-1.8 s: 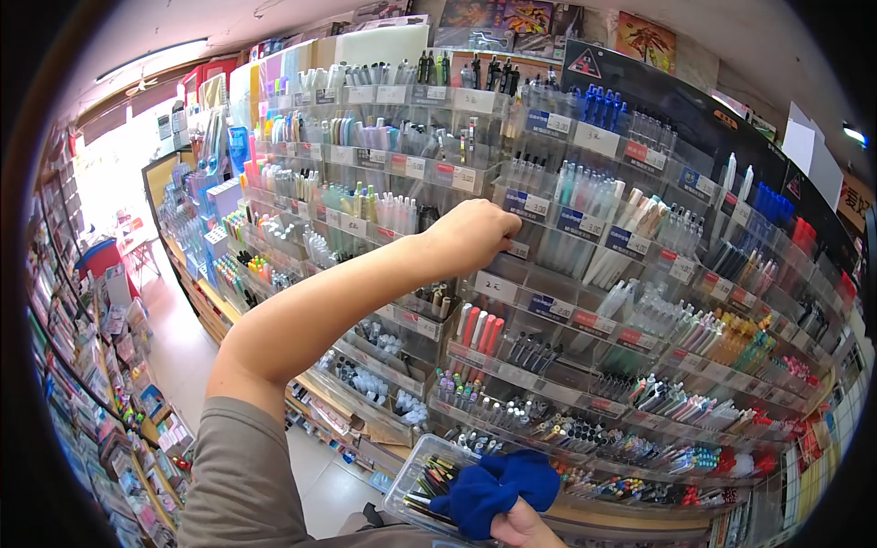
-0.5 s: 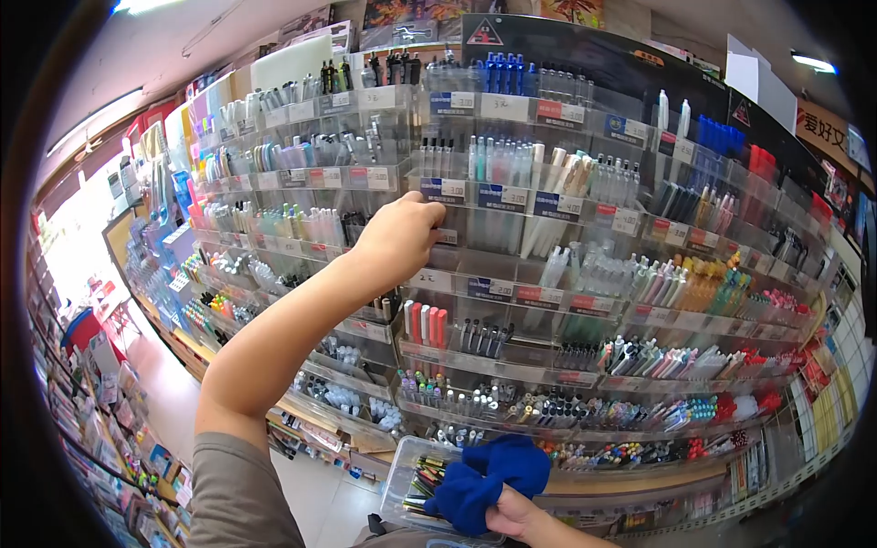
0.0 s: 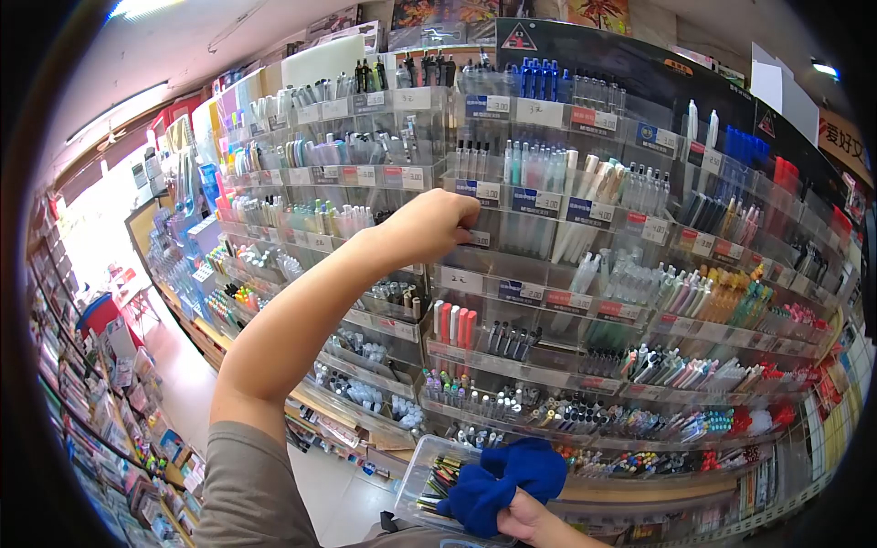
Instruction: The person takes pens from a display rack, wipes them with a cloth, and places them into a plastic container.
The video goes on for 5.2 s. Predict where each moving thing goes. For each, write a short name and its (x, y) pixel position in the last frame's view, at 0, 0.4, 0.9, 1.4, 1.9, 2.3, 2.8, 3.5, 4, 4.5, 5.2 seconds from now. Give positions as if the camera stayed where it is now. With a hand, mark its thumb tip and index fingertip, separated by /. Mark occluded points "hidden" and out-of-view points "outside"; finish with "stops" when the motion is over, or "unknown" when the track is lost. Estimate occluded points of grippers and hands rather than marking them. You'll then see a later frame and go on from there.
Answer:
blue cloth: (503, 484) (503, 483) (507, 481) (504, 477) (526, 472) (533, 471) (544, 475) (544, 471) (542, 474) (512, 484) (518, 480)
bunch of blue pens: hidden (470, 235) (452, 223) (436, 194) (478, 466) (475, 465) (488, 469) (491, 458) (461, 464) (424, 441) (455, 484)
single blue pen: hidden hidden hidden hidden (489, 238) (490, 239) (483, 327) (473, 432) hidden hidden hidden
left hand: (464, 236)/(463, 226) (466, 248)/(473, 231) (459, 213)/(462, 191) (405, 152)/(397, 136) (487, 442)/(490, 433) (483, 228)/(494, 222) (489, 242)/(484, 230) (479, 437)/(477, 427) (479, 452)/(488, 460) (421, 415)/(428, 420) (474, 490)/(475, 492)
right hand: (483, 489)/(460, 477) (482, 487)/(460, 477) (490, 478)/(469, 473) (522, 452)/(498, 452) (470, 473)/(461, 483) (467, 480)/(456, 484) (480, 481)/(468, 490) (478, 460)/(466, 463) (459, 478)/(452, 467) (506, 446)/(496, 447) (503, 458)/(504, 445)

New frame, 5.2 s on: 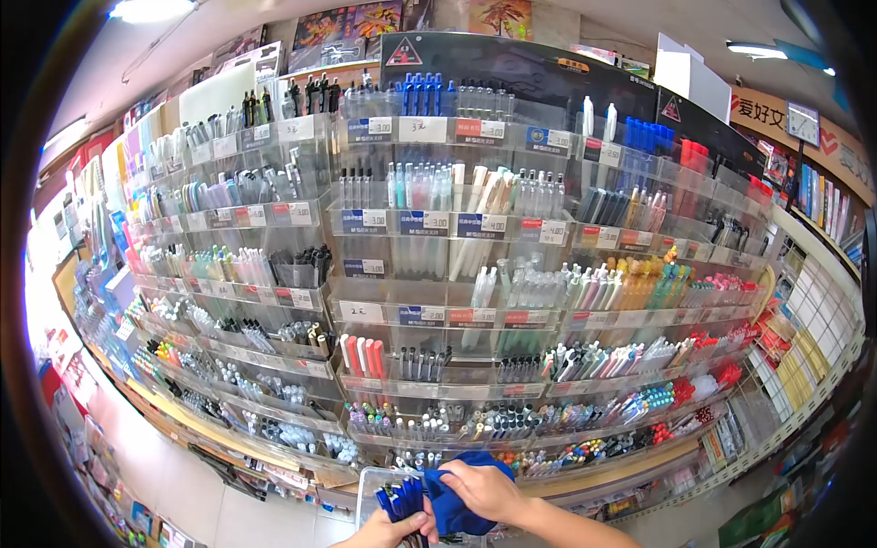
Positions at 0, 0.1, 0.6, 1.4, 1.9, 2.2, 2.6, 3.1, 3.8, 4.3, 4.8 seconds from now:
blue cloth: (466, 496) (457, 497) (435, 477) (442, 485) (420, 490) (441, 484) (442, 487) (442, 493) (434, 488) (428, 488) (442, 485)
bunch of blue pens: (406, 511) (400, 507) (385, 492) (394, 508) (403, 537) (382, 503) (372, 502) (364, 503) (404, 522) (402, 534) (398, 517)
left hand: (426, 514)/(428, 515) (421, 507)/(420, 502) (404, 489)/(413, 486) (413, 507)/(416, 515) (420, 512)/(425, 521) (394, 497)/(403, 497) (380, 495)/(395, 494) (373, 498)/(388, 498) (415, 522)/(432, 529) (427, 530)/(432, 538) (416, 525)/(427, 530)
right hand: (443, 479)/(441, 465) (458, 466)/(455, 453) (463, 443)/(412, 453) (441, 494)/(429, 475) (411, 505)/(385, 489) (465, 454)/(433, 455) (421, 491)/(401, 491) (413, 484)/(397, 491) (393, 504)/(388, 499) (390, 491)/(390, 486) (402, 514)/(402, 513)

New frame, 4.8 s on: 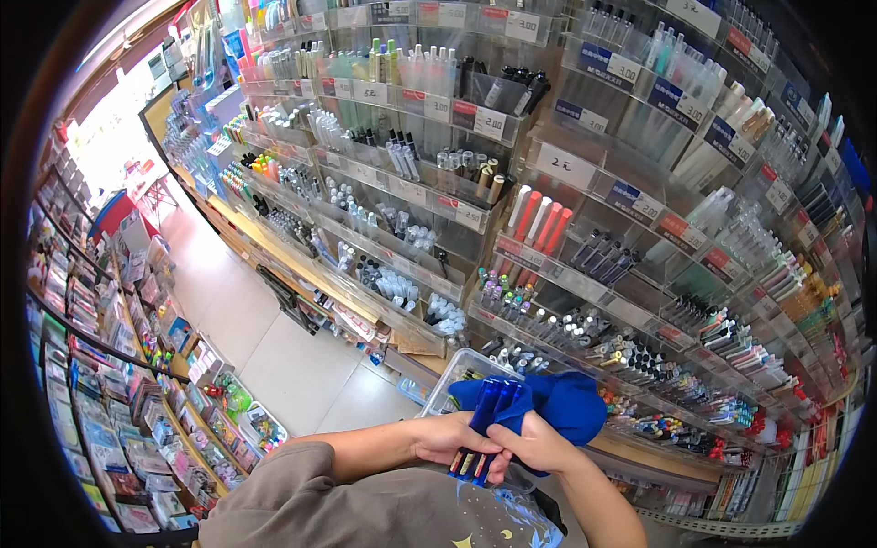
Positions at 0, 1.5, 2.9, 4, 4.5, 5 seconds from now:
blue cloth: (548, 407) (548, 411) (548, 412) (598, 387) (523, 273) (576, 286)
bunch of blue pens: (486, 429) (479, 428) (478, 377) (449, 378) (465, 400) (476, 398)
left hand: (503, 447)/(509, 455) (495, 442)/(502, 459) (491, 339)/(485, 332) (433, 329)/(431, 335) (450, 347)/(449, 352) (469, 349)/(466, 351)
right hand: (490, 425)/(486, 421) (479, 412)/(468, 406) (480, 433)/(469, 431) (717, 333)/(693, 319) (549, 181)/(539, 139) (687, 294)/(686, 267)

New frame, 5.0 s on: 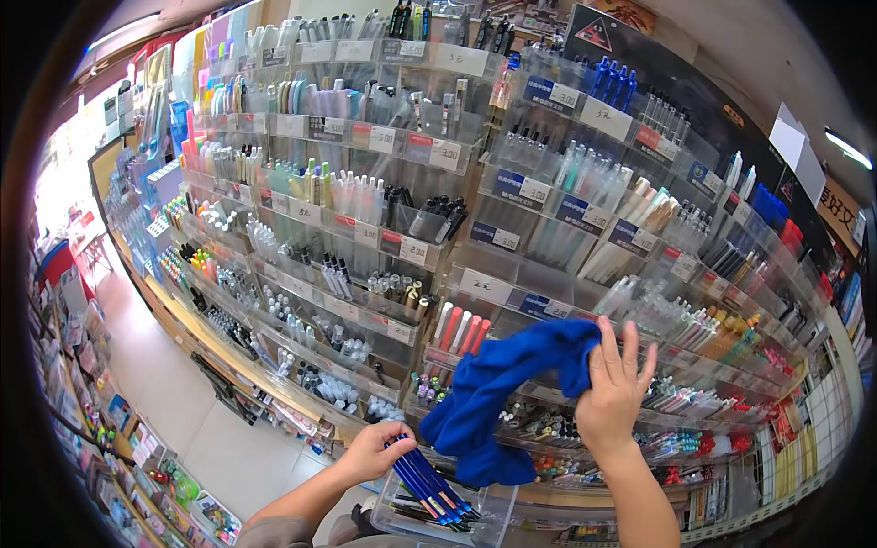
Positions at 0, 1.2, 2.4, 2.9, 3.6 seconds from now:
blue cloth: (500, 384) (596, 421) (659, 456) (693, 465) (720, 465)
bunch of blue pens: (428, 484) (431, 489) (439, 495) (441, 487) (464, 492)
left hand: (413, 444)/(411, 445) (419, 449)/(416, 453) (424, 454)/(421, 460) (430, 457)/(428, 463) (453, 464)/(450, 467)
right hand: (600, 373)/(597, 352) (655, 381)/(669, 353) (738, 395)/(746, 374) (767, 416)/(778, 397) (780, 394)/(786, 388)

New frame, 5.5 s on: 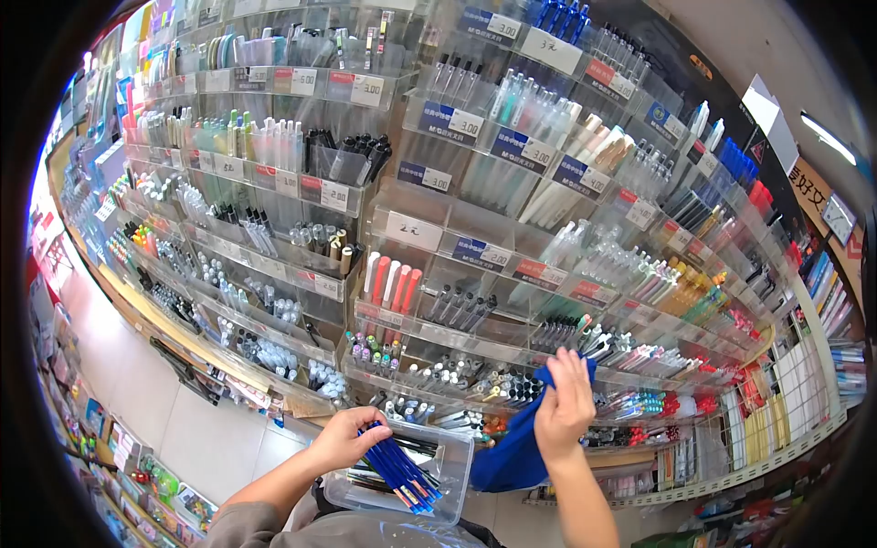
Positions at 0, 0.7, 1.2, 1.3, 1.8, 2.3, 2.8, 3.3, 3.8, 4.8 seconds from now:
blue cloth: (521, 445) (456, 411) (398, 330) (379, 317) (433, 362) (402, 435) (429, 418) (460, 432) (488, 438) (550, 457)
bunch of blue pens: hidden (398, 468) (398, 469) (397, 470) (395, 469) (393, 487) (390, 484) (394, 478) stops
right hand: (560, 383)/(558, 359) (474, 380)/(464, 360) (412, 364)/(396, 335) (391, 351)/(373, 324) (451, 374)/(440, 348) (375, 437)/(357, 421) (368, 419)/(356, 396) (489, 442)/(477, 423) (510, 440)/(502, 420) (596, 434)/(596, 419)

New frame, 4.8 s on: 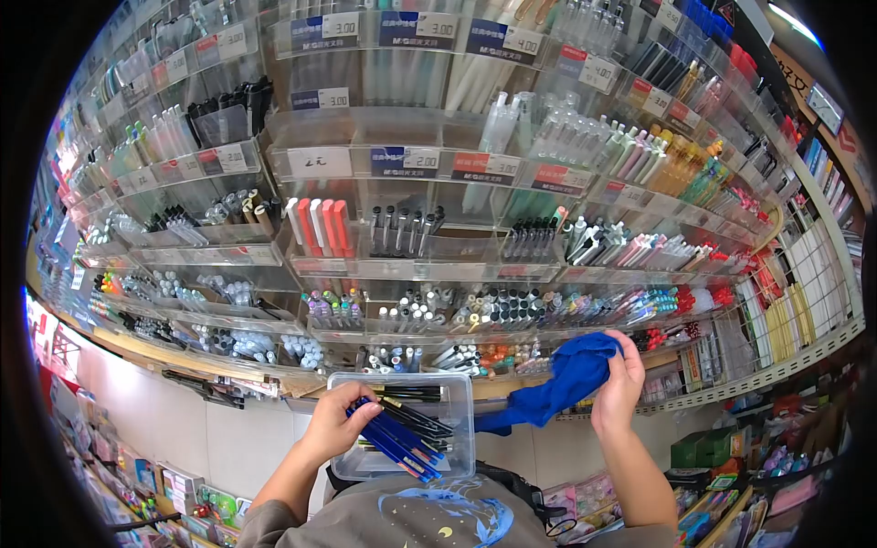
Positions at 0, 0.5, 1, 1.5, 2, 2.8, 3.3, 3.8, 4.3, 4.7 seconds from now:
blue cloth: (559, 384) (552, 379) (598, 381) (586, 379) (615, 373) (634, 372) (666, 365) (674, 364) (665, 364) (652, 368)
bunch of blue pens: (395, 440) (397, 439) (399, 440) (402, 439) (402, 437) (403, 436) (404, 430) (404, 424) (406, 432) (404, 432)
left hand: (378, 408)/(373, 405) (377, 406)/(372, 404) (378, 406)/(372, 404) (376, 405)/(370, 406) (379, 404)/(370, 406) (377, 401)/(370, 406) (374, 394)/(368, 400) (367, 393)/(366, 397) (371, 400)/(368, 403) (370, 402)/(365, 406)
right hand: (607, 348)/(603, 331) (589, 357)/(581, 339) (663, 356)/(663, 339) (619, 350)/(615, 329) (670, 341)/(674, 325) (684, 337)/(686, 333) (724, 318)/(717, 321) (718, 310)/(713, 314) (700, 314)/(692, 317) (688, 316)/(681, 320)

